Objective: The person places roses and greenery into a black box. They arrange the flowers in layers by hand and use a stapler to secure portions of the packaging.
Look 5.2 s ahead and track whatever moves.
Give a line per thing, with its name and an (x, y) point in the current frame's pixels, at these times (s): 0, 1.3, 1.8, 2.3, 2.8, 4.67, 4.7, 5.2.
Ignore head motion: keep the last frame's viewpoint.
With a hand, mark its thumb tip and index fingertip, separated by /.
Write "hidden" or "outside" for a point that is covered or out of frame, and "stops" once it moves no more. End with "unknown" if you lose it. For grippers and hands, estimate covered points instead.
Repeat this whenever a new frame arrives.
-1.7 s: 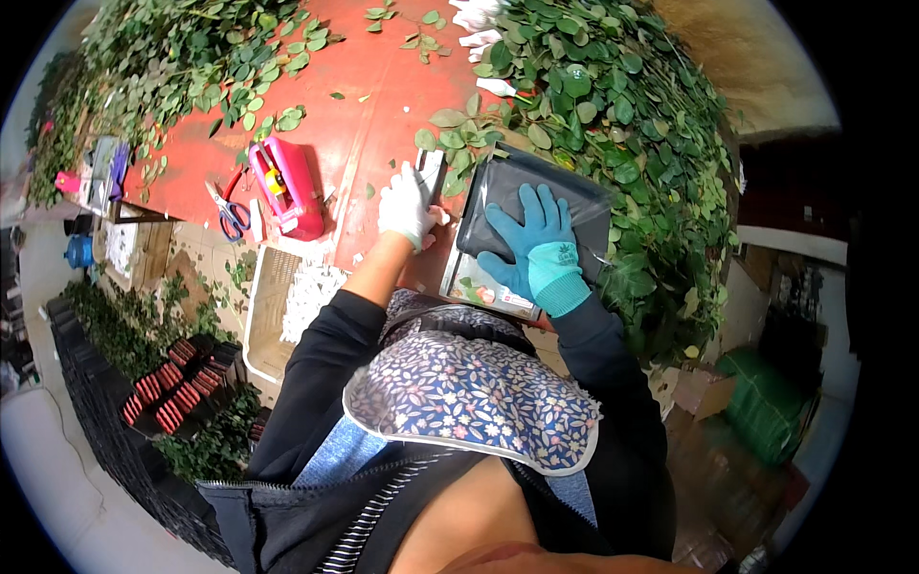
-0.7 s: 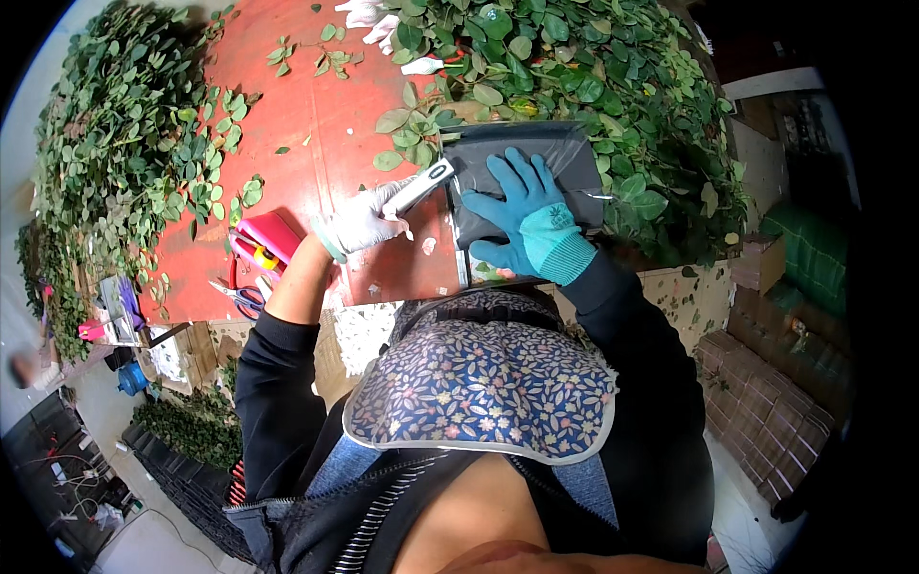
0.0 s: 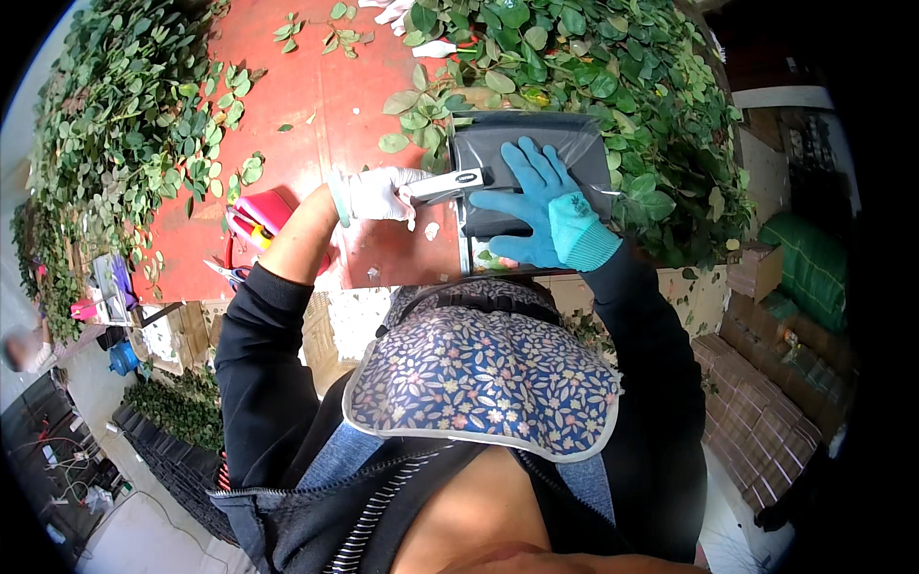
silver plier stapler: (439, 187) (440, 245) (482, 233) (473, 211) (416, 177) (535, 210) (540, 213) (624, 167)
black-wrapped rose bouquet: (528, 175) (542, 175) (562, 160) (557, 154) (540, 183) (532, 169) (530, 167) (509, 169)
left hand: (407, 214)/(431, 204) (412, 249)/(421, 223) (456, 234)/(464, 198) (452, 205)/(450, 194) (425, 183)/(433, 193) (536, 240)/(532, 198) (536, 245)/(533, 202) (519, 210)/(511, 124)
right hand: (499, 242)/(482, 194) (636, 188)/(619, 158) (638, 162)/(621, 143) (633, 158)/(621, 138) (622, 193)/(614, 169) (506, 272)/(547, 198) (510, 270)/(545, 202) (623, 189)/(606, 144)

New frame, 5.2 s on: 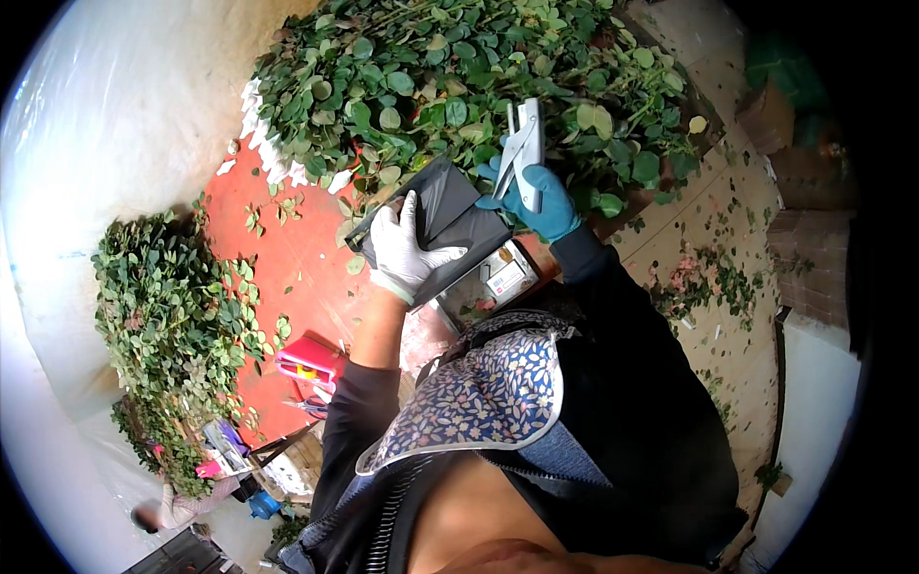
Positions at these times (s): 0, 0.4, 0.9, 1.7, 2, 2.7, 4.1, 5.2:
silver plier stapler: (523, 151) (527, 155) (525, 158) (528, 217) (526, 209) (506, 200) (369, 360) (355, 312)
black-wrapped rose bouquet: (434, 227) (430, 230) (426, 233) (431, 234) (432, 234) hidden (397, 278) (397, 278)
left hand: (463, 250)/(412, 192) (463, 264)/(421, 199) (467, 273)/(448, 212) (473, 271)/(461, 215) (476, 269)/(465, 212) unknown
right hand: (530, 171)/(500, 144) (530, 174)/(502, 147) (525, 171)/(499, 150) (561, 233)/(550, 203) (557, 228)/(543, 215) (544, 210)/(536, 209) (467, 178)/(461, 178) (531, 221)/(505, 216)

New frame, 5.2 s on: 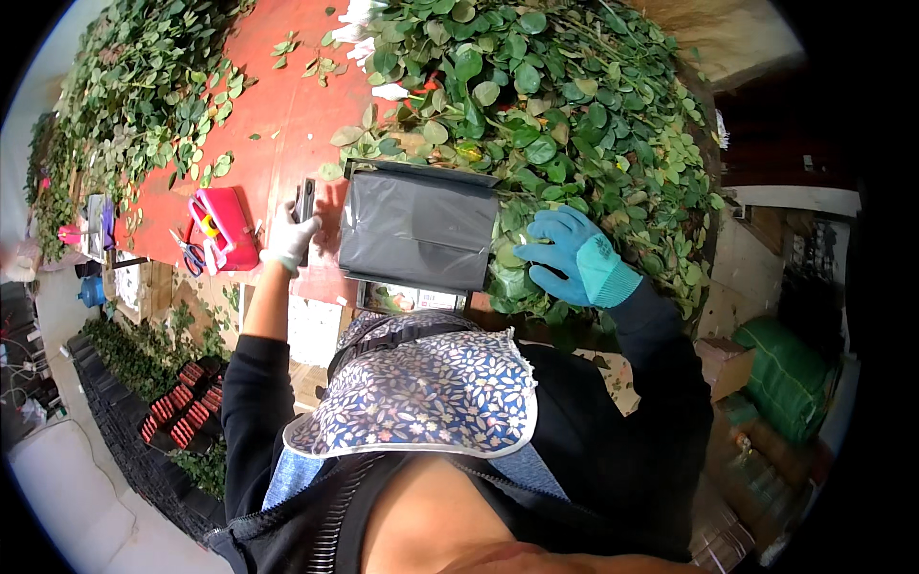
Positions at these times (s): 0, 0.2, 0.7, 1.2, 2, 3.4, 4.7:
silver plier stapler: (304, 205) (320, 175) (340, 185) stops
clear tape strip: hidden hidden hidden (295, 297) (297, 314) (531, 273) (534, 225)
left hand: (317, 217)/(297, 204) (336, 190)/(306, 169) (267, 216)/(255, 219) (326, 345)/(329, 342) (348, 353)/(349, 356) (529, 316)/(531, 324) (507, 270)/(495, 270)
right hand: (542, 269)/(529, 248) (550, 261)/(543, 239) (651, 218)/(653, 187) (359, 309)/(352, 297) (304, 279)/(289, 276) (588, 287)/(574, 286) (560, 328)/(552, 317)

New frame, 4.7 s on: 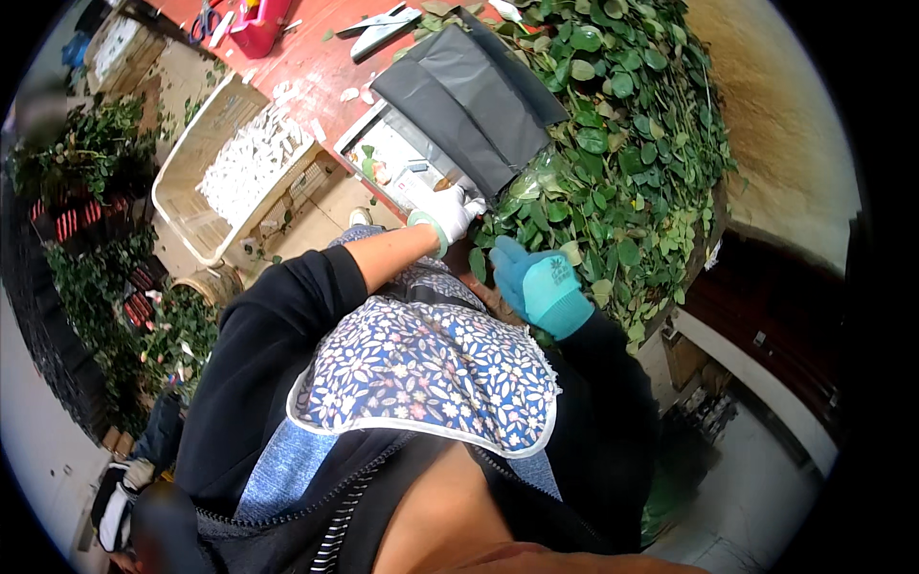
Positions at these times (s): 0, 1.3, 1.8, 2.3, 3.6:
black-wrapped rose bouquet: (468, 106) (468, 106) (468, 106) (468, 106) (515, 140)
clear tape strip: hidden hidden (277, 118) (428, 182) (546, 196)
left hand: (477, 202)/(465, 197) (272, 25)/(273, 42) (274, 170)/(286, 174) (398, 222)/(401, 197) (520, 102)/(514, 64)
right hand: (502, 278)/(501, 263) (426, 263)/(424, 254) (286, 74)/(275, 88) (463, 156)/(440, 140) (527, 248)/(537, 233)

